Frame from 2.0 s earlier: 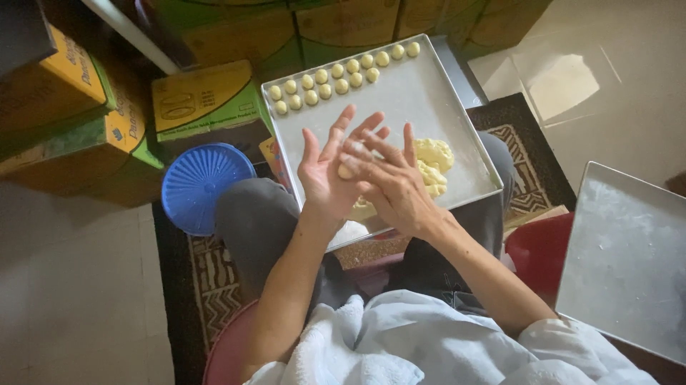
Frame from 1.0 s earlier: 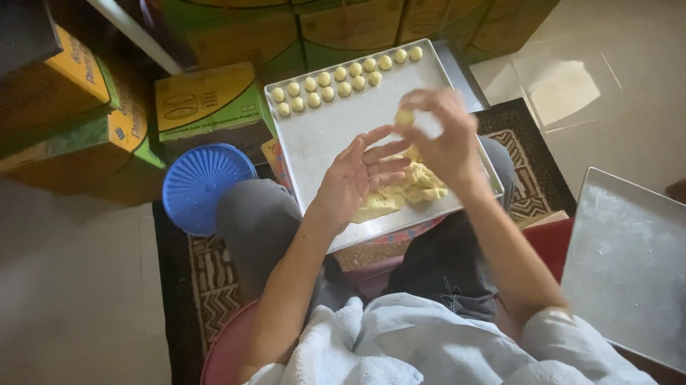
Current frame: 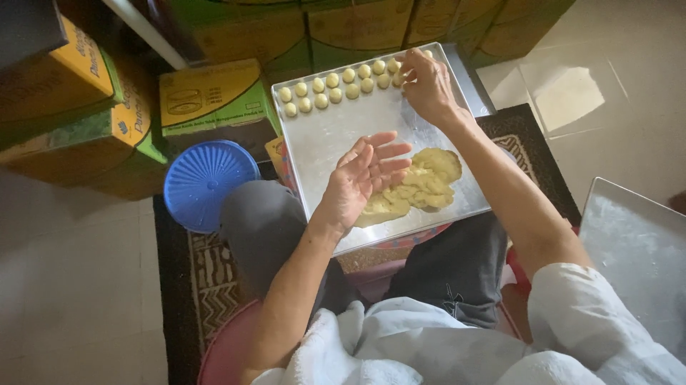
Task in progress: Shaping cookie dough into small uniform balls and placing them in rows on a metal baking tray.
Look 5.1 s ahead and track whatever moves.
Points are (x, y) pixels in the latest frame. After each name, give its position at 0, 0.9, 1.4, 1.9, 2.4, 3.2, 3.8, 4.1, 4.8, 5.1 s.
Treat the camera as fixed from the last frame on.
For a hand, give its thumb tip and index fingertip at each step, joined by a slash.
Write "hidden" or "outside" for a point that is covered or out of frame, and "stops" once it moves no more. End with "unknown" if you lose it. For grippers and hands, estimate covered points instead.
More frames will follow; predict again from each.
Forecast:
small yellow dough ball: (399, 79) (408, 87) (410, 90) (399, 80) hidden hidden hidden (388, 169) (387, 163) (392, 157)
left hand: (371, 145)/(396, 137) (368, 145)/(392, 137) (368, 144)/(393, 138) (371, 143)/(393, 136) (390, 153)/(383, 139) (395, 158)/(400, 164) (391, 154)/(394, 169) (389, 145)/(396, 166) (388, 149)/(390, 155) (389, 152)/(398, 145)
right hand: (415, 86)/(397, 64) (440, 92)/(411, 86) (413, 89)/(407, 80) (402, 84)/(401, 72) (392, 160)/(384, 150) (396, 169)/(389, 161) (394, 163)/(389, 160) (395, 161)/(390, 161) (414, 175)/(411, 172) (414, 163)/(414, 152)

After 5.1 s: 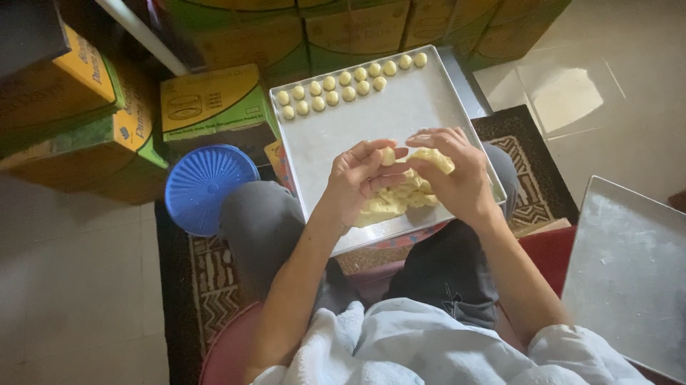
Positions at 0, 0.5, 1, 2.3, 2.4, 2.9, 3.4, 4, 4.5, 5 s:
small yellow dough ball: (387, 156) (382, 155) (386, 162) hidden hidden hidden hidden hidden (355, 176) (372, 162)
left hand: (385, 151)/(393, 145) (378, 144)/(385, 154) (382, 143)/(395, 158) (340, 134)/(383, 122) (320, 132)/(368, 115) (305, 133)/(353, 109) (317, 133)/(369, 113) (304, 133)/(356, 109) (302, 133)/(354, 109) (339, 138)/(380, 124)
right hand: (409, 162)/(409, 150) (381, 173)/(382, 145) (402, 156)/(394, 153) (360, 184)/(353, 167) (352, 212)/(343, 182) (342, 244)/(321, 183) (348, 230)/(327, 171) (349, 239)/(326, 194) (374, 211)/(357, 187) (366, 175)/(369, 156)

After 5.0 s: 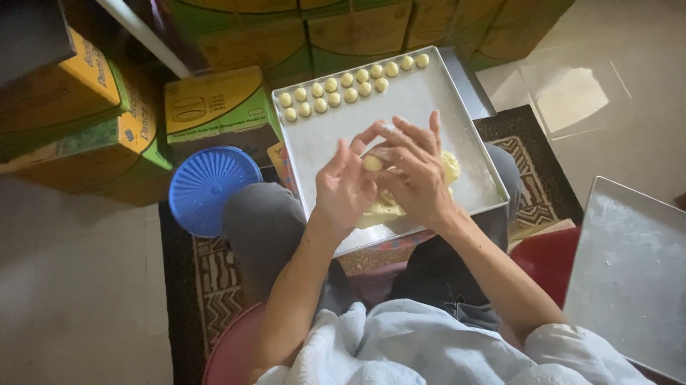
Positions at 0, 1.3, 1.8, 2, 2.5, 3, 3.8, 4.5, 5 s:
small yellow dough ball: (372, 164) (403, 81) stops
left hand: (339, 140)/(379, 125) (381, 152)/(397, 141) (379, 152)/(395, 141) (378, 153)/(394, 142) (373, 116)/(379, 99) (353, 114)/(360, 101) (381, 144)/(385, 129) (399, 173)/(406, 158) (421, 173)/(421, 165)
right hand: (366, 176)/(369, 157) (402, 88)/(402, 78) (400, 90)/(396, 81) (414, 87)/(401, 82) (418, 85)/(415, 87) (401, 87)/(402, 82) (408, 191)/(408, 172) (407, 188)/(418, 180) (421, 176)/(424, 172)

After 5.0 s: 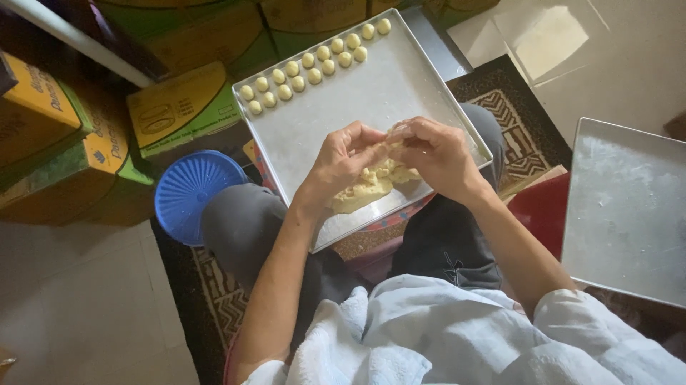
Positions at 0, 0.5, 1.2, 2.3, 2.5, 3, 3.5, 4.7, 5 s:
left hand: (392, 148)/(392, 139) (394, 150)/(392, 141) (395, 155)/(390, 147) (362, 131)/(374, 117) (352, 124)/(363, 118) (346, 116)/(369, 110) (359, 127)/(371, 109) (352, 123)/(370, 109) (284, 106)/(341, 86)
right hand: (392, 151)/(395, 146) (395, 146)/(392, 133) (392, 146)/(395, 131) (369, 131)/(371, 120) (364, 130)/(356, 120) (359, 133)/(361, 118) (358, 137)/(361, 122) (357, 134)/(351, 122) (344, 167)/(326, 121)

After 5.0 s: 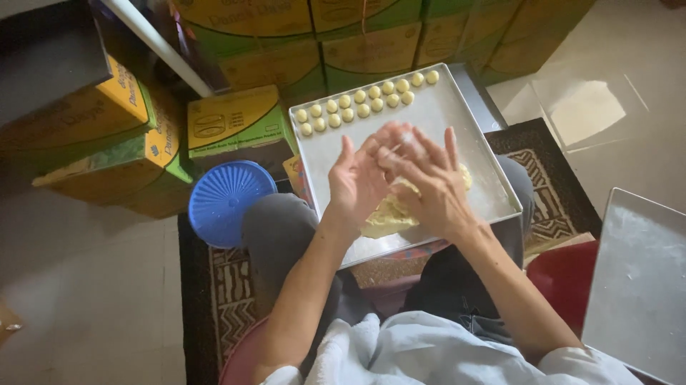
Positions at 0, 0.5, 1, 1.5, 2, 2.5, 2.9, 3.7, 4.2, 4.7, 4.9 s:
small yellow dough ball: hidden hidden hidden hidden hidden hidden (382, 171) (403, 163) (407, 166) hidden hidden
left hand: (344, 131)/(396, 123) (328, 130)/(387, 109) (338, 134)/(393, 118) (333, 135)/(391, 115) (320, 132)/(369, 110) (332, 135)/(384, 118) (342, 134)/(393, 118) (404, 148)/(423, 160) (387, 148)/(425, 158) (335, 134)/(385, 117) (330, 135)/(381, 116)
right hand: (389, 193)/(378, 150) (371, 239)/(355, 180) (370, 243)/(348, 194) (368, 218)/(358, 171) (371, 222)/(358, 189) (376, 212)/(361, 179) (378, 185)/(372, 157) (389, 186)/(401, 152) (394, 179)/(402, 157) (374, 211)/(363, 170) (373, 242)/(353, 199)

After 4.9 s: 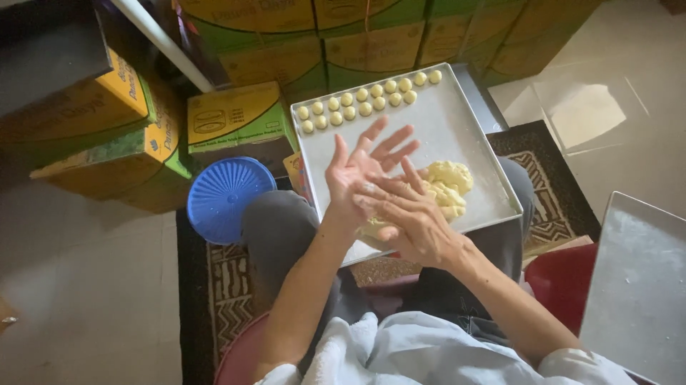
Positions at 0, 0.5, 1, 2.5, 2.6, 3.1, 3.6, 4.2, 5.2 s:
small yellow dough ball: hidden hidden (371, 180) (436, 89) (431, 87) (425, 90) (425, 91) (431, 91) (431, 91)
left hand: (332, 134)/(383, 116) (328, 133)/(380, 113) (331, 134)/(381, 117) (389, 146)/(404, 140) (389, 146)/(403, 140) (388, 144)/(404, 140) (385, 143)/(402, 137) (396, 149)/(401, 137) (425, 176)/(425, 172)
right hand: (373, 241)/(353, 198) (373, 214)/(368, 176) (377, 199)/(361, 173) (437, 96)/(430, 82) (435, 94)/(426, 82) (430, 97)/(432, 89) (448, 92)/(430, 89) (420, 211)/(420, 193) (433, 178)/(435, 171)

